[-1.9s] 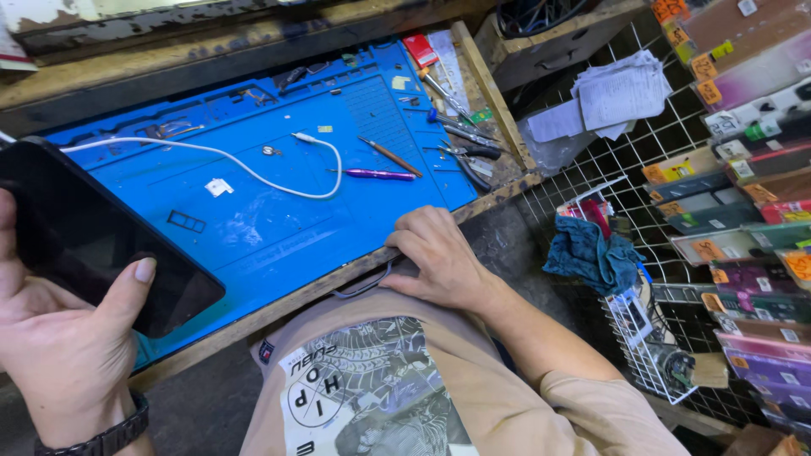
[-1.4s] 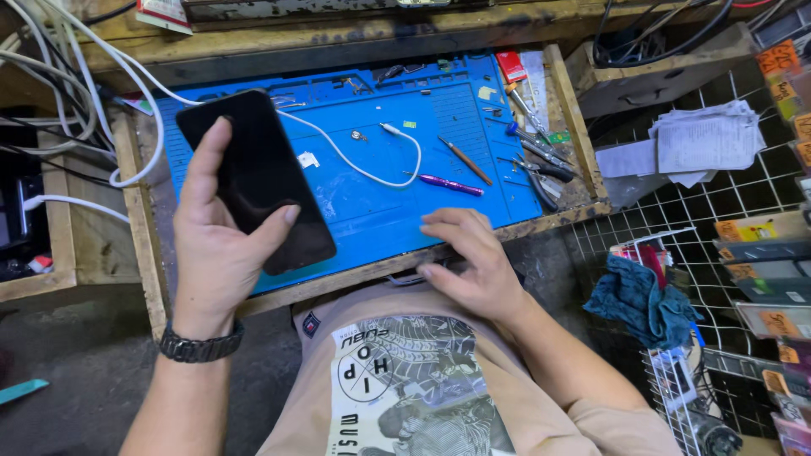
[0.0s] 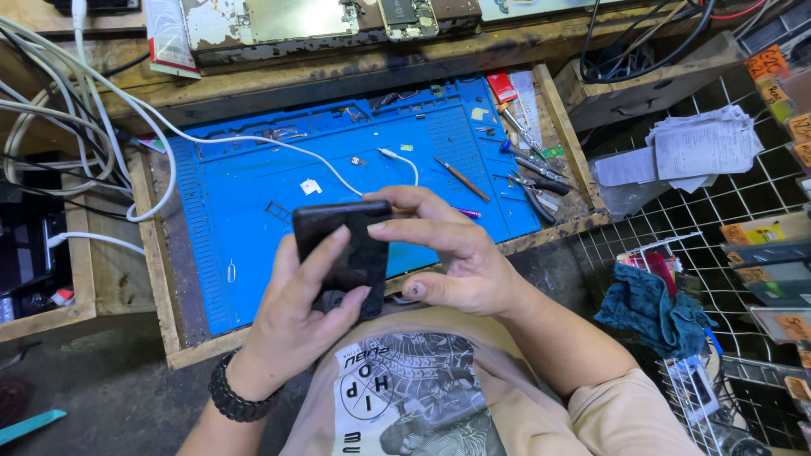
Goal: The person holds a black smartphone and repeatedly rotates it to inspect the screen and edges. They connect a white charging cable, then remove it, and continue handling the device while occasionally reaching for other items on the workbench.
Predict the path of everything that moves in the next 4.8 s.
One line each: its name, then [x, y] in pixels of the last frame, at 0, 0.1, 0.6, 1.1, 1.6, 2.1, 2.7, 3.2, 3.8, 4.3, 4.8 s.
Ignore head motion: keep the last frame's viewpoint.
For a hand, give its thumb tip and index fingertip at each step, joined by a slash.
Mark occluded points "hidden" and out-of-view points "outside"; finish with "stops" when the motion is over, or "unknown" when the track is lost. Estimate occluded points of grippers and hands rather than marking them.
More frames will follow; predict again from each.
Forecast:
black smartphone: [345, 257] [353, 262] [359, 269] [347, 267] [359, 260] [327, 249] [339, 253] [339, 265] [327, 271] [321, 282] [319, 289]
left hand: [362, 293]/[343, 227] [369, 298]/[357, 235] [371, 309]/[365, 252] [359, 309]/[355, 253] [348, 311]/[357, 251] [291, 273]/[252, 218] [293, 271]/[257, 251] [292, 279]/[257, 257] [285, 271]/[253, 245] [289, 280]/[263, 262] [299, 277]/[278, 253]
right hand: [408, 296]/[375, 232] [411, 302]/[375, 234] [424, 305]/[382, 248] [402, 318]/[358, 252] [384, 282]/[351, 243] [414, 222]/[401, 198] [419, 223]/[418, 207] [418, 236]/[421, 226] [405, 262]/[394, 237] [386, 274]/[373, 255] [366, 292]/[353, 271]

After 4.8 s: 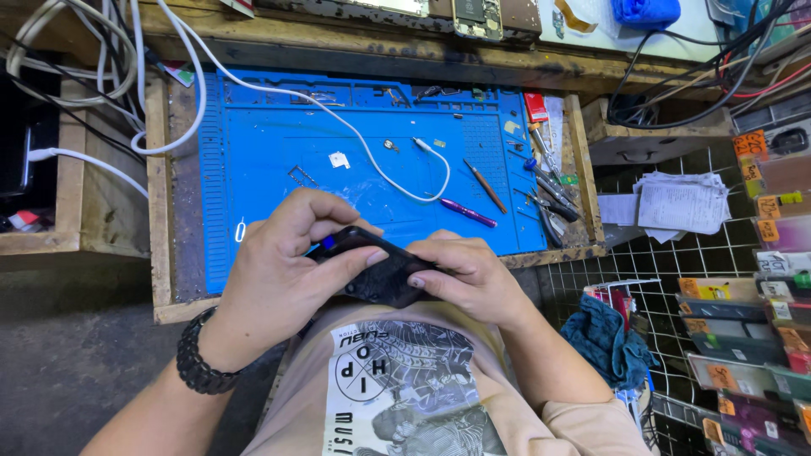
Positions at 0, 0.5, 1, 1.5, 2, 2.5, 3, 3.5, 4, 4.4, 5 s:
black smartphone: [376, 269] [372, 271] [382, 252] [384, 234] [387, 230] [272, 175] [216, 193] [231, 223] [280, 241] [360, 215] [362, 229]
black SIM card tray: [300, 176] [300, 176] [300, 176] [300, 176] [300, 176] [300, 176] [300, 176] [298, 171] [365, 141] [384, 175] [375, 208]
left hand: [373, 253]/[355, 223] [358, 224]/[353, 220] [375, 260]/[355, 194] [394, 262]/[374, 204] [410, 286]/[372, 188] [328, 233]/[217, 139] [287, 246]/[148, 156] [277, 279]/[154, 156] [288, 301]/[270, 172] [312, 267]/[389, 209] [335, 256]/[398, 225]
right hand: [413, 280]/[403, 256] [410, 282]/[400, 262] [416, 270]/[404, 248] [417, 261]/[407, 233] [418, 259]/[409, 229] [411, 265]/[394, 240] [373, 209]/[356, 204] [306, 179]/[296, 160] [364, 133]/[370, 116] [408, 174]/[417, 157] [401, 208]/[398, 198]

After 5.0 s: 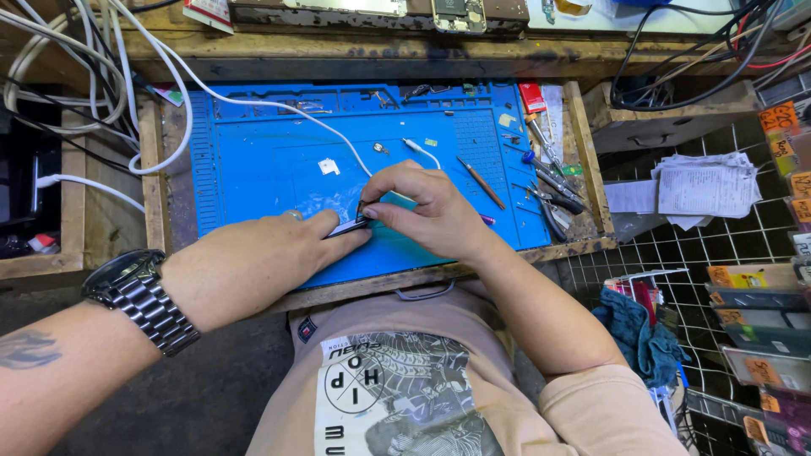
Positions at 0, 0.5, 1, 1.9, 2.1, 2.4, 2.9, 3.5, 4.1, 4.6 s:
black smartphone: [332, 236] [330, 236] [332, 237] [325, 240] [326, 238] [328, 236] [338, 225] [325, 249] [328, 253] [335, 234]
left hand: [306, 265]/[370, 230] [306, 266]/[367, 232] [306, 267]/[358, 237] [304, 268]/[347, 242] [307, 264]/[353, 236] [302, 267]/[349, 238] [296, 263]/[368, 223] [332, 315]/[316, 180] [328, 315]/[321, 201] [337, 279]/[327, 156]
right hand: [372, 212]/[368, 203] [372, 221]/[368, 212] [376, 217]/[361, 199] [362, 237]/[372, 231] [360, 236]/[372, 225] [388, 232]/[356, 212] [409, 207]/[401, 175] [372, 225]/[361, 187] [363, 212]/[359, 182] [364, 181]/[343, 162]

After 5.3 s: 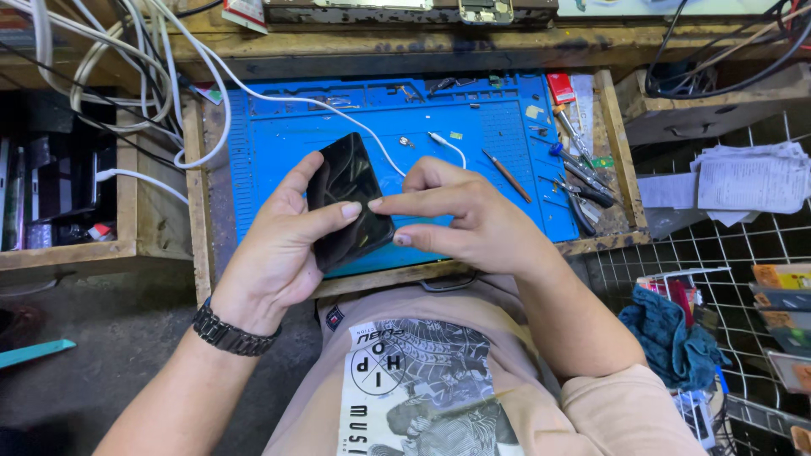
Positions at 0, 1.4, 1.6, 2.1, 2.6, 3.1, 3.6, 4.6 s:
black smartphone: [347, 203] [345, 184] [340, 186] [339, 181] [327, 180] [369, 215] [379, 223] [393, 189]
left hand: [352, 206]/[342, 150] [361, 201]/[334, 134] [360, 201]/[335, 140] [358, 204]/[300, 125] [375, 236]/[284, 127] [390, 275]/[346, 168] [387, 282]/[366, 184] [357, 215]/[343, 200]
right hand: [399, 247]/[375, 208] [388, 237]/[375, 225] [386, 236]/[375, 227] [386, 243]/[372, 237] [406, 258]/[411, 225] [406, 203]/[418, 133] [412, 187]/[407, 160] [470, 156]/[470, 124]

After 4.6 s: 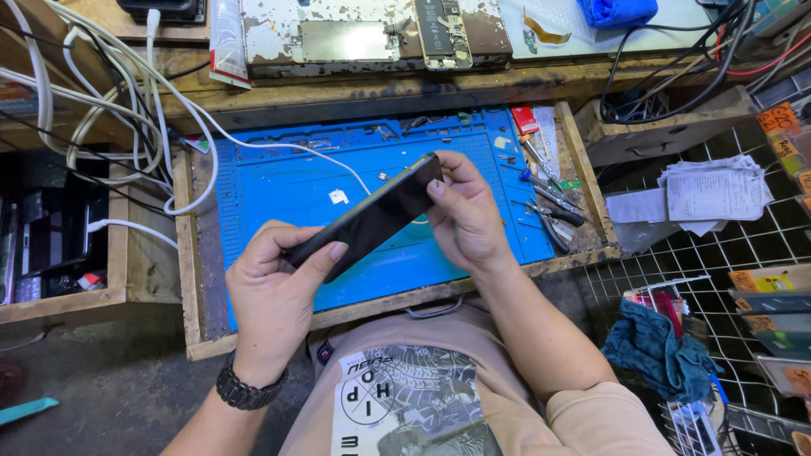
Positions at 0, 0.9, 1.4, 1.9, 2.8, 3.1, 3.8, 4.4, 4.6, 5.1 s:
black smartphone: [367, 222] [381, 229] [377, 236] [379, 234] [378, 224] [366, 208] [379, 220] [379, 227] [379, 228] [389, 241]
left hand: [335, 248]/[322, 235] [367, 287]/[360, 236] [370, 285]/[365, 244] [366, 285]/[379, 242] [373, 276]/[371, 221] [365, 258]/[362, 208] [370, 265]/[373, 218] [376, 276]/[382, 226] [376, 277]/[386, 232] [368, 283]/[386, 246]
right hand: [435, 188]/[433, 160] [414, 203]/[408, 190] [410, 211]/[406, 199] [412, 215]/[410, 203] [431, 186]/[406, 180] [436, 194]/[430, 154] [417, 208]/[411, 175] [436, 218]/[419, 192] [435, 226]/[420, 201] [474, 204]/[462, 196]

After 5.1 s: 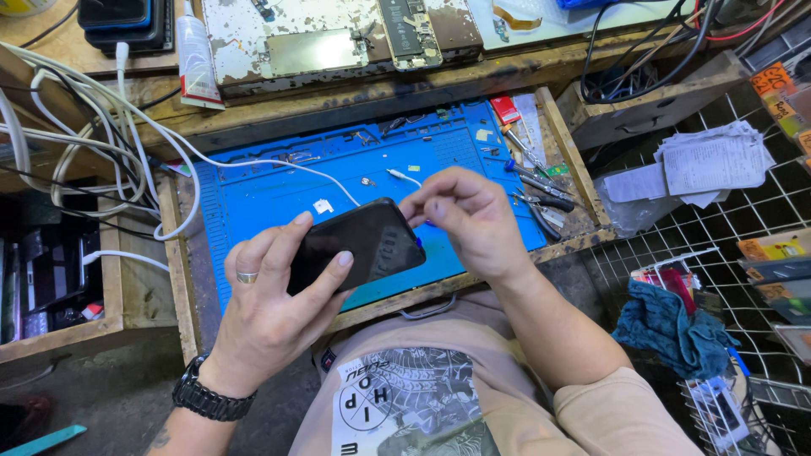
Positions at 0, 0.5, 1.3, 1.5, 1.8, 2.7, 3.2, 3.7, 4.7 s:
black smartphone: [355, 250] [342, 242] [342, 234] [341, 233] [340, 233] [307, 212] [325, 214] [327, 225] [353, 241]
left hand: [341, 293]/[348, 256] [340, 288]/[338, 245] [343, 277]/[339, 235] [342, 276]/[339, 235] [341, 277]/[339, 235] [314, 254]/[305, 214] [325, 256]/[327, 217] [317, 267]/[326, 232] [350, 287]/[357, 245]
right hand: [436, 205]/[424, 198] [439, 198]/[422, 199] [523, 172]/[512, 177] [507, 169]/[502, 169] [465, 159]/[465, 155] [643, 139]/[634, 138] [378, 209]/[368, 178] [369, 214]/[354, 191] [396, 234]/[382, 208]

